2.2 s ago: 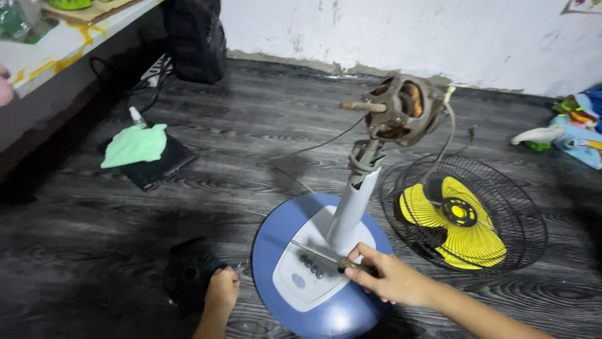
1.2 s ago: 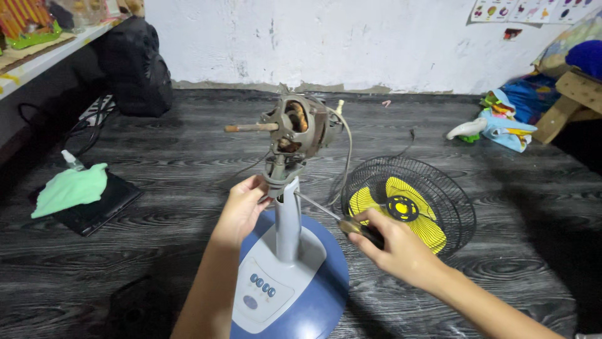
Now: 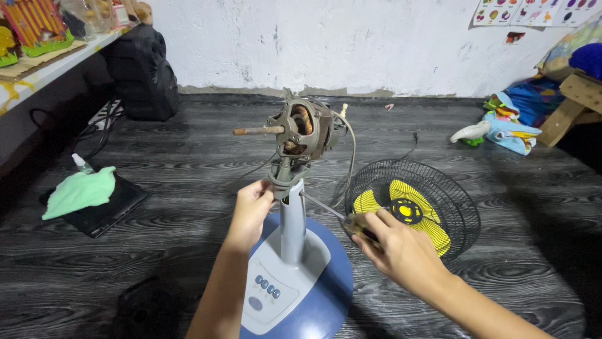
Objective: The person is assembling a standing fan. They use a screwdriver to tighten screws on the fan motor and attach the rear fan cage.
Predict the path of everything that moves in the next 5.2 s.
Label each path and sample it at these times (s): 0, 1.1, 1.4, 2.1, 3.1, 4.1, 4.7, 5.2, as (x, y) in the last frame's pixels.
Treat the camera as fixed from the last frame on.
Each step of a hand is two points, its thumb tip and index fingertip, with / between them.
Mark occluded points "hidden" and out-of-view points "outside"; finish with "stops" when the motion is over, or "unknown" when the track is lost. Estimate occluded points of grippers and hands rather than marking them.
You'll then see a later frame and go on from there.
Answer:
dark-handled screwdriver: (348, 221) (347, 223) (347, 220) (366, 202) (381, 198) (381, 200) (380, 201) (374, 202)
blue-based standing fan with exposed motor: (293, 221) (293, 219) (293, 219) (302, 219) (311, 222) stops
left hand: (276, 186)/(284, 183) (276, 189)/(283, 185) (274, 185)/(277, 182) (289, 191)/(290, 184) (295, 202)/(299, 190) (294, 204)/(302, 190) (297, 201)/(300, 190) (295, 196)/(299, 191)
right hand: (355, 240)/(359, 219) (350, 242)/(353, 228) (353, 241)/(354, 218) (380, 217)/(366, 191) (386, 210)/(375, 184) (388, 216)/(378, 186) (386, 217)/(378, 191) (382, 217)/(373, 192)

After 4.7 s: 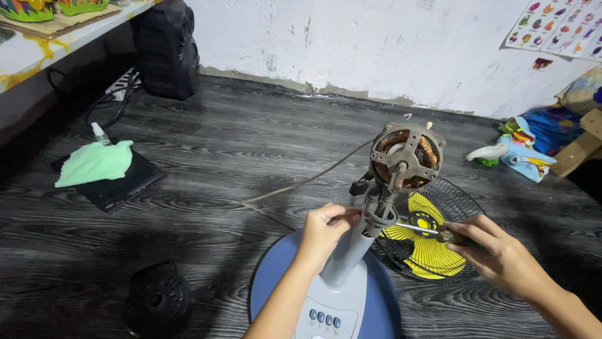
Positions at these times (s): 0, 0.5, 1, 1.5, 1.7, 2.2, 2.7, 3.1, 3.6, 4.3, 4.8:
dark-handled screwdriver: (445, 234) (441, 236) (441, 237) (443, 254) (440, 254) (440, 251) (440, 248) (440, 240) (441, 253) (432, 260) (435, 249)
left hand: (355, 222)/(359, 211) (355, 217)/(358, 211) (353, 219)/(355, 210) (353, 218)/(356, 210) (350, 217)/(353, 209) (348, 216)/(350, 209) (352, 225)/(356, 214) (346, 226)/(353, 213) (348, 232)/(356, 216) stops
right hand: (450, 252)/(443, 223) (449, 253)/(440, 225) (450, 254)/(442, 227) (449, 247)/(449, 268) (449, 270)/(450, 257) (452, 254)/(443, 265) (452, 263)/(449, 254) (449, 253)/(438, 231) (444, 244)/(444, 251) (442, 250)/(428, 272) (437, 262)/(434, 246)

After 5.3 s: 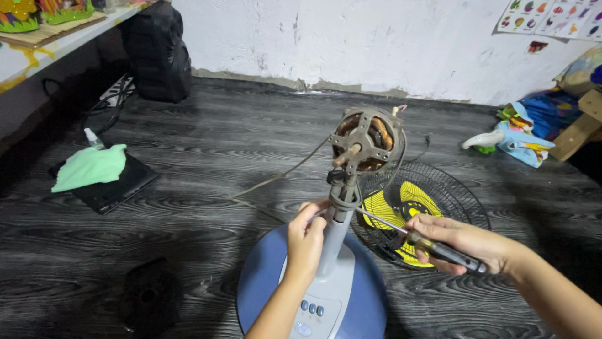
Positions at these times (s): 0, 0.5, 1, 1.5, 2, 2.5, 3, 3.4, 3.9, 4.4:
dark-handled screwdriver: (416, 238) (412, 225) (409, 243) (400, 237) (394, 246) (383, 217) (402, 225) (399, 225) (393, 224) (400, 230)
left hand: (322, 220)/(332, 202) (322, 223)/(332, 203) (335, 221)/(329, 202) (344, 218)/(325, 204) (341, 215)/(324, 195) (337, 211)/(320, 192) (338, 210)/(321, 191) (336, 208)/(316, 193) (337, 210)/(321, 189) (339, 210)/(321, 191)
right hand: (418, 221)/(404, 237) (414, 237)/(405, 218) (405, 230)/(399, 237) (394, 246)/(384, 226) (392, 226)/(373, 247) (400, 241)/(384, 211) (392, 208)/(373, 218) (396, 232)/(385, 222) (393, 239)/(402, 226) (399, 210)/(396, 229)

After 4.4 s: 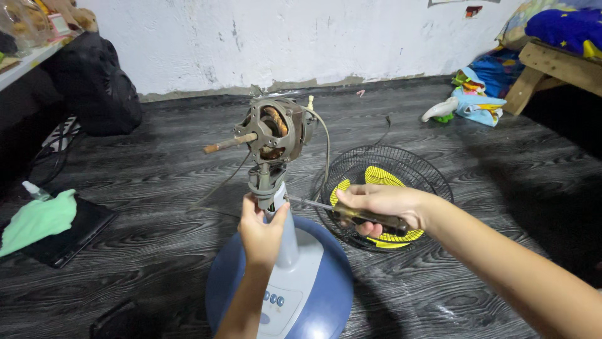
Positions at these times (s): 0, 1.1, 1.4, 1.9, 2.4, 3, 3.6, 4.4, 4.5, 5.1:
right hand: (339, 193)/(342, 211) (357, 207)/(358, 218) (364, 203)/(364, 207) (361, 221)/(357, 201) (365, 198)/(363, 217) (365, 220)/(365, 197) (357, 215)/(360, 205) (355, 207)/(360, 209) (351, 231)/(358, 209) (355, 206)/(354, 219)

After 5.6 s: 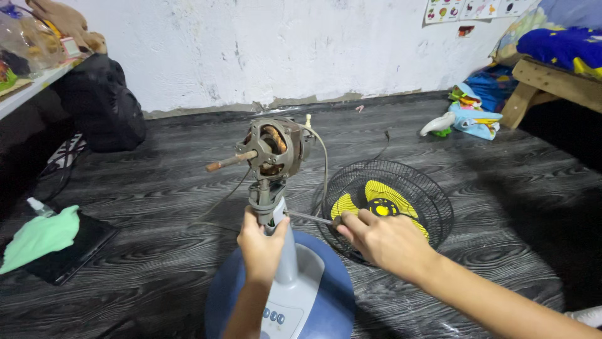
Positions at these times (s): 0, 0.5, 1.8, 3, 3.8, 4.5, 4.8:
dark-handled screwdriver: (338, 223) (340, 227) (379, 176) (360, 163) (371, 169) (372, 175) (362, 219)
left hand: (286, 219)/(265, 206) (289, 219)/(267, 205) (222, 168)/(222, 151) (212, 203)/(228, 178) (203, 168)/(176, 139) (204, 142)/(185, 104) (180, 180)/(175, 162)
right hand: (341, 234)/(345, 220) (345, 222)/(345, 228) (388, 183)/(393, 202) (368, 168)/(364, 181) (376, 176)/(375, 189) (378, 184)/(375, 194) (371, 226)/(372, 227)

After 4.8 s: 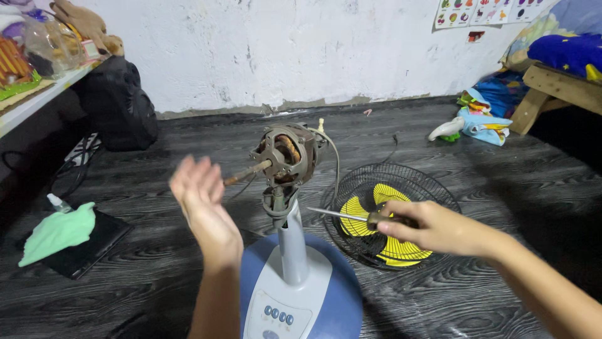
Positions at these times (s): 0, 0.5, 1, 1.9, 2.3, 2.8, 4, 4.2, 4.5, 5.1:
dark-handled screwdriver: (373, 220) (354, 226) (352, 225) (351, 228) (351, 226) (370, 192) (387, 201) (386, 203) stops
blue-based standing fan with exposed motor: (292, 236) (296, 237) (294, 236) (294, 235) (293, 234) (288, 229) (280, 242) (280, 242) (282, 240) (283, 237)
left hand: (197, 181)/(193, 163) (281, 232)/(281, 217) (296, 227)/(277, 208) (294, 224)/(275, 205) (296, 223)/(273, 205) (293, 213)/(268, 199) (251, 179)/(244, 174) (265, 175)/(243, 163) (262, 165)/(243, 150) (263, 163)/(250, 156)
right hand: (382, 228)/(382, 229) (363, 239)/(366, 222) (360, 239)/(364, 218) (353, 239)/(354, 230) (353, 235)/(353, 225) (372, 201)/(372, 189) (389, 210)/(391, 200) (390, 214)/(389, 201) (390, 218)/(389, 205) (390, 219)/(386, 203)

